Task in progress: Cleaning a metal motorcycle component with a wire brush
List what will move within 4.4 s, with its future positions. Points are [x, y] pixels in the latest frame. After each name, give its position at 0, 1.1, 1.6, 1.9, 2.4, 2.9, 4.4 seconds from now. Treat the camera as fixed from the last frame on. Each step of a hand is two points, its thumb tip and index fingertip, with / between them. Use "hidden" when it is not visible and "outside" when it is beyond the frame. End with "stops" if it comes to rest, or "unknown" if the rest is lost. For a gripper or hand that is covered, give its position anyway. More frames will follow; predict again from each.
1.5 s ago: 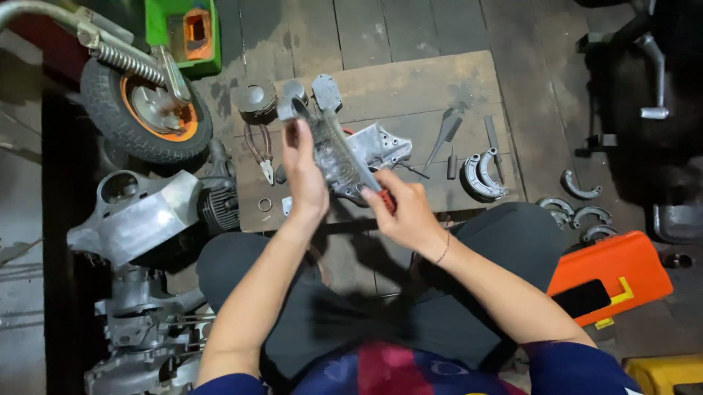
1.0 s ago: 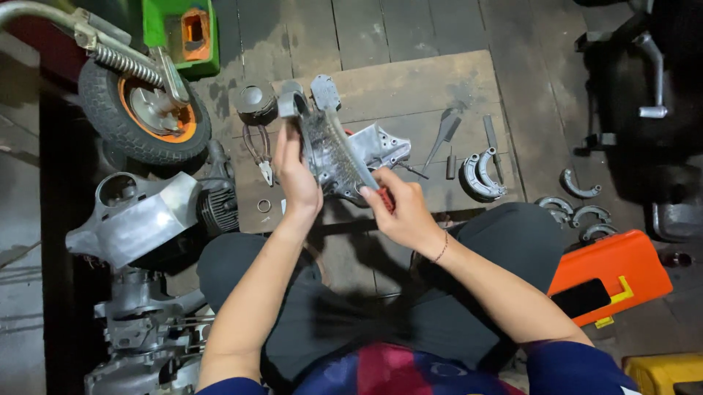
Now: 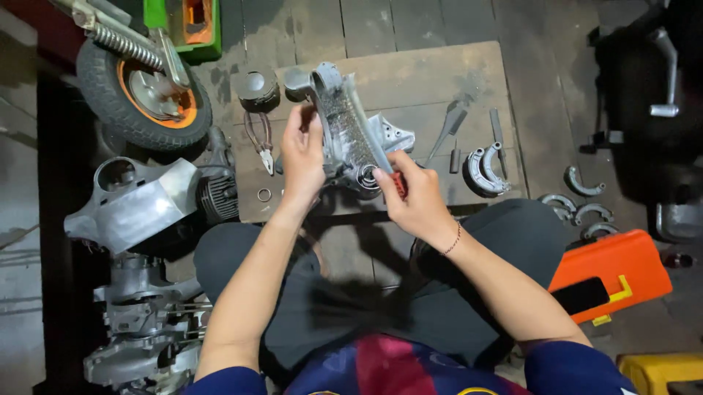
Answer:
wire brush with red handle: [372, 146] [374, 148] [372, 150] [367, 156] [387, 131] [426, 112] [420, 116]
curved metal brake shoe: [325, 118] [330, 114] [322, 117] [317, 115] [353, 128] [342, 125] [312, 115]
left hand: [319, 117]/[319, 105] [318, 121]/[317, 102] [314, 114]/[319, 104] [305, 110]/[311, 99] [344, 137]/[348, 128] [339, 132]/[346, 126] [300, 121]/[311, 120]
right hand: [379, 173]/[381, 174] [381, 178]/[386, 176] [378, 183]/[383, 181] [374, 188]/[380, 186] [387, 163]/[389, 165] [424, 146]/[415, 146] [418, 147]/[411, 150]

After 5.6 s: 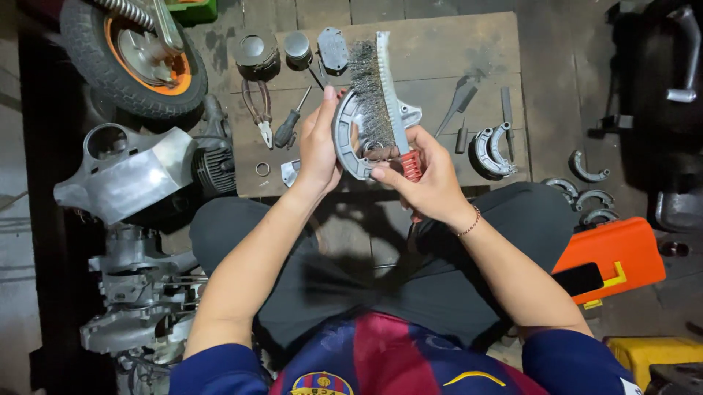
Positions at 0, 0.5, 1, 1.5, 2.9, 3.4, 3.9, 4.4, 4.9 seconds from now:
wire brush with red handle: [394, 114] [429, 97] [420, 99] [381, 128] [378, 130] [386, 116] [377, 113] [368, 119] [385, 86]
curved metal brake shoe: [343, 134] [319, 114] [316, 114] [336, 116] [330, 102] [338, 111] [334, 107] [324, 99] [336, 73]
left hand: [331, 89]/[345, 120] [300, 81]/[311, 126] [293, 84]/[311, 121] [313, 97]/[325, 130] [306, 91]/[325, 117] [316, 94]/[338, 114] [309, 78]/[337, 108] [298, 65]/[323, 95] [308, 42]/[335, 74]
right hand: [371, 173]/[387, 151] [397, 147]/[420, 146] [393, 152]/[416, 146] [393, 157]/[392, 165] [387, 163]/[385, 171] [399, 147]/[396, 155] [385, 146]/[381, 151] [373, 151]/[369, 157] [390, 116]/[388, 130]

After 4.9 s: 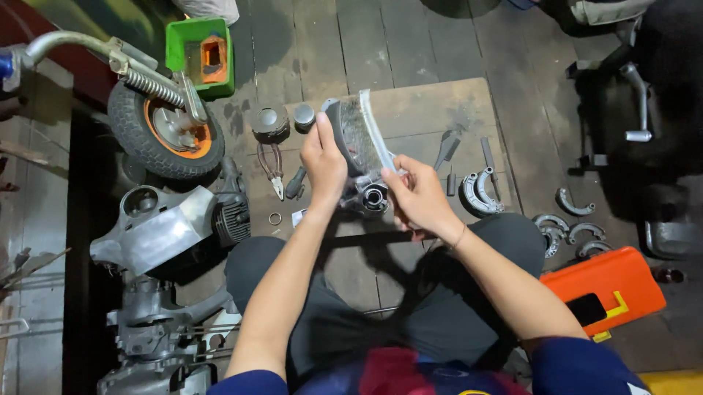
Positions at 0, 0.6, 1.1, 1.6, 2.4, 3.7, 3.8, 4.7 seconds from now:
wire brush with red handle: [379, 148] [368, 147] [394, 145] [373, 167] [372, 171] [375, 157] [368, 175] [373, 166]
curved metal brake shoe: [339, 139] [331, 133] [358, 140] [326, 137] [332, 152] [341, 153] [324, 146] [340, 163]
left hand: [317, 118]/[338, 140] [307, 116]/[329, 134] [339, 125]/[353, 133] [307, 108]/[326, 130] [312, 134]/[334, 147] [323, 136]/[342, 149] [305, 134]/[328, 146] [320, 144]/[336, 152]
right hand: [384, 171]/[383, 181] [377, 173]/[370, 176] [400, 166]/[395, 174] [383, 188]/[379, 197] [384, 194]/[385, 199] [380, 179]/[378, 184] [375, 197]/[376, 201] [380, 191]/[378, 190]

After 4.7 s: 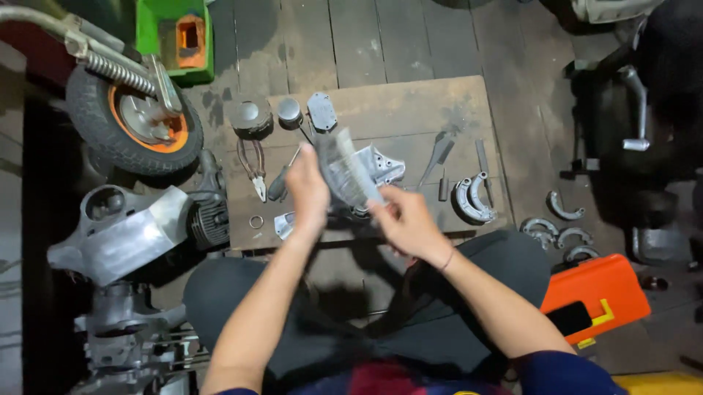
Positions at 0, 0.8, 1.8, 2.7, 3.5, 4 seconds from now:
wire brush with red handle: [364, 179] [359, 189] [361, 183] [387, 159] [354, 195] [358, 189]
curved metal brake shoe: [327, 171] [319, 170] [322, 172] [314, 163] [304, 169] [314, 173]
left hand: [305, 151]/[323, 159] [295, 147]/[316, 161] [298, 148]/[317, 160] [294, 141]/[313, 161] [284, 154]/[308, 163] [292, 153]/[314, 163]
right hand: [371, 207]/[368, 205] [370, 211]/[364, 214] [371, 207]/[367, 212] [392, 184]/[385, 191] [367, 218]/[365, 225] [374, 211]/[370, 219]

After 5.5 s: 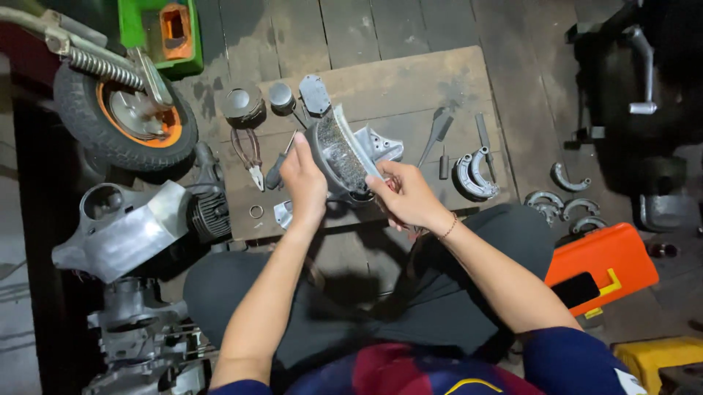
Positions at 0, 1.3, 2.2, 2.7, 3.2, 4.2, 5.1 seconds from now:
wire brush with red handle: [361, 157] [362, 146] [357, 162] [354, 170] [344, 182] [354, 172] [350, 185]
curved metal brake shoe: [321, 161] [317, 152] [330, 173] [323, 176] [302, 173] [318, 176] [298, 173]
left hand: [297, 137]/[321, 155] [295, 131]/[318, 134] [308, 155]/[325, 159] [299, 154]/[324, 163] [279, 157]/[300, 159] [295, 161]/[320, 168] [275, 158]/[303, 164]
right hand: [374, 180]/[371, 187] [374, 169]/[371, 175] [363, 180]/[362, 194] [364, 187]/[363, 203] [359, 201]/[358, 213] [370, 189]/[369, 201] [368, 200]/[369, 212]

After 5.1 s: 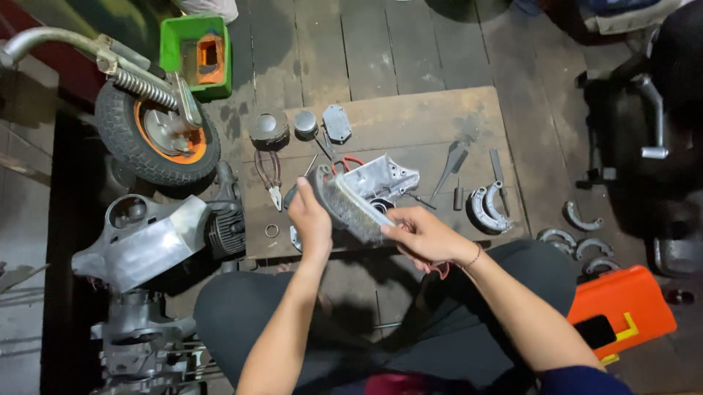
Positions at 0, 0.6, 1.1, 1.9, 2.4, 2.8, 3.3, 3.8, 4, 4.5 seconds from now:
wire brush with red handle: [370, 212] [367, 214] [374, 196] [370, 205] [420, 158] [394, 178] [382, 189] [389, 179] [378, 193] [392, 176]
curved metal brake shoe: [320, 197] [317, 199] [340, 206] [311, 190] [331, 189] [340, 185] [343, 184] [355, 189] [342, 189] [363, 194]
left hand: [300, 182]/[324, 189] [299, 188]/[319, 192] [321, 184]/[341, 192] [287, 179]/[310, 184] [317, 181]/[331, 188] [331, 175]/[336, 178] [351, 182]/[346, 167] [358, 191]/[358, 186] [337, 181]/[341, 176] [365, 197]/[368, 197]
right hand: [387, 228]/[388, 239] [385, 232]/[385, 243] [385, 213]/[383, 225] [386, 222]/[387, 234] [418, 180]/[413, 193] [399, 202]/[397, 217] [392, 211]/[399, 219] [394, 204]/[403, 219] [381, 217]/[390, 227] [395, 200]/[403, 214]

